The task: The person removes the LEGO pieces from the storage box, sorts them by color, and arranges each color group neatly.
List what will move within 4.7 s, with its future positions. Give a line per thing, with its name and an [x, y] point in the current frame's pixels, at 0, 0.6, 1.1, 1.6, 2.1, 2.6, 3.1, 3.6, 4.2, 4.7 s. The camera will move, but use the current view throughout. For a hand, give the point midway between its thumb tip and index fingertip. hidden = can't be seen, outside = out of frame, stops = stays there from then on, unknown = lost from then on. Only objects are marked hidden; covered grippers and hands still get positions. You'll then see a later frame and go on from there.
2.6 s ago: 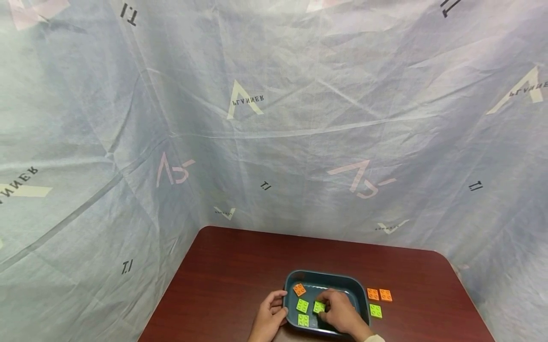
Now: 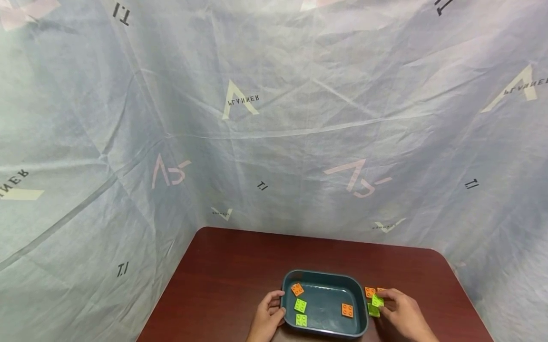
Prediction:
green LEGO piece: [378, 300] [384, 305] [386, 309] stops
right hand: [379, 305] [385, 309] [387, 314] [387, 314] [387, 308] [382, 301] [366, 296] [344, 297] [318, 307] [309, 310]

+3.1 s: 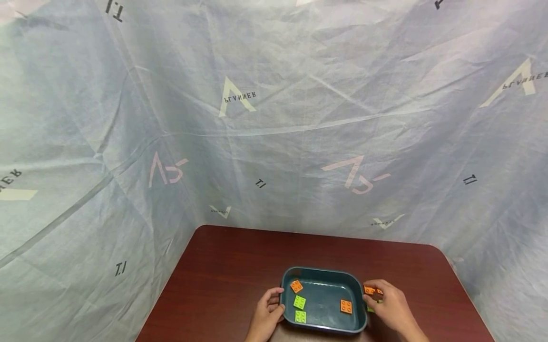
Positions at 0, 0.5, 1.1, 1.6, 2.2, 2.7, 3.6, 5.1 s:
green LEGO piece: [301, 316] [301, 316] [301, 316] [301, 316] [301, 316] [300, 316] [300, 318] [317, 306]
right hand: [365, 292] [343, 294] [317, 304] [308, 306] [301, 312] [300, 316] [302, 319] [317, 305]

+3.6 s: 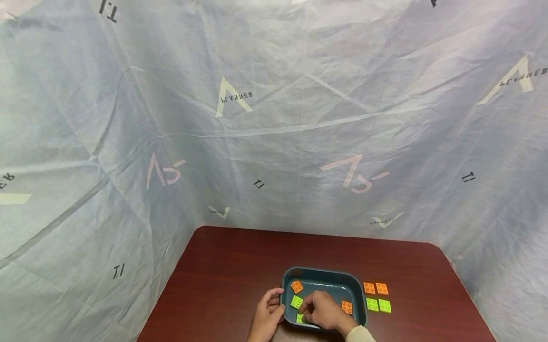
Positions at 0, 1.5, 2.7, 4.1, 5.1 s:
green LEGO piece: [301, 318] [317, 307] [357, 295] [399, 307] [401, 309]
right hand: [302, 319] [317, 305] [359, 293] [401, 305] [401, 306]

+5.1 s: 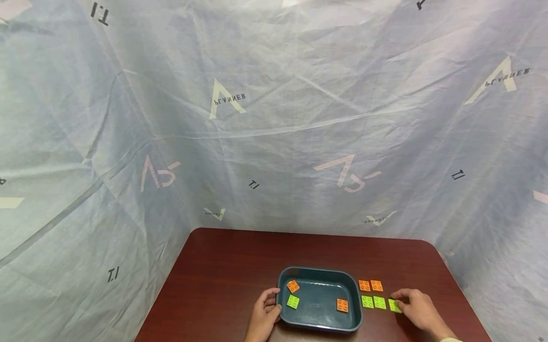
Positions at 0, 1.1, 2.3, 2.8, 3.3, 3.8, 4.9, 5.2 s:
right hand: [395, 302] [372, 289] [321, 290] [304, 295] [297, 299] [294, 303] stops

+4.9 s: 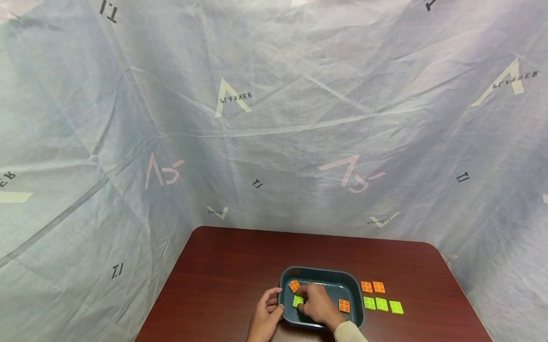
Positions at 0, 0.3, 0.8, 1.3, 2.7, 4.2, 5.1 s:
green LEGO piece: [298, 301] [298, 302] [300, 299] [304, 297] [337, 292] [394, 294] [408, 303]
right hand: [297, 303] [297, 305] [299, 302] [303, 300] [336, 295] [394, 298] [410, 306]

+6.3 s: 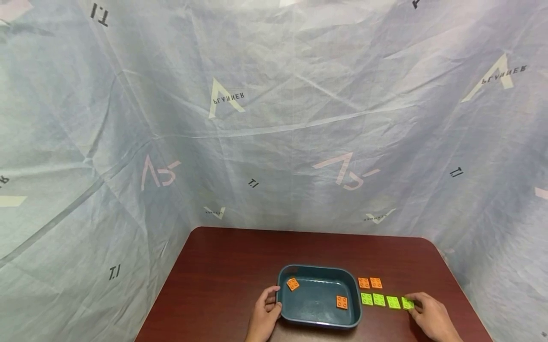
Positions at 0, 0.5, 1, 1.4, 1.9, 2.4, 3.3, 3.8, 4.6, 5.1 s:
right hand: [409, 307] [408, 307] [407, 304] [401, 297] [389, 291] [372, 287] [346, 284] [334, 285] [307, 285] [296, 284]

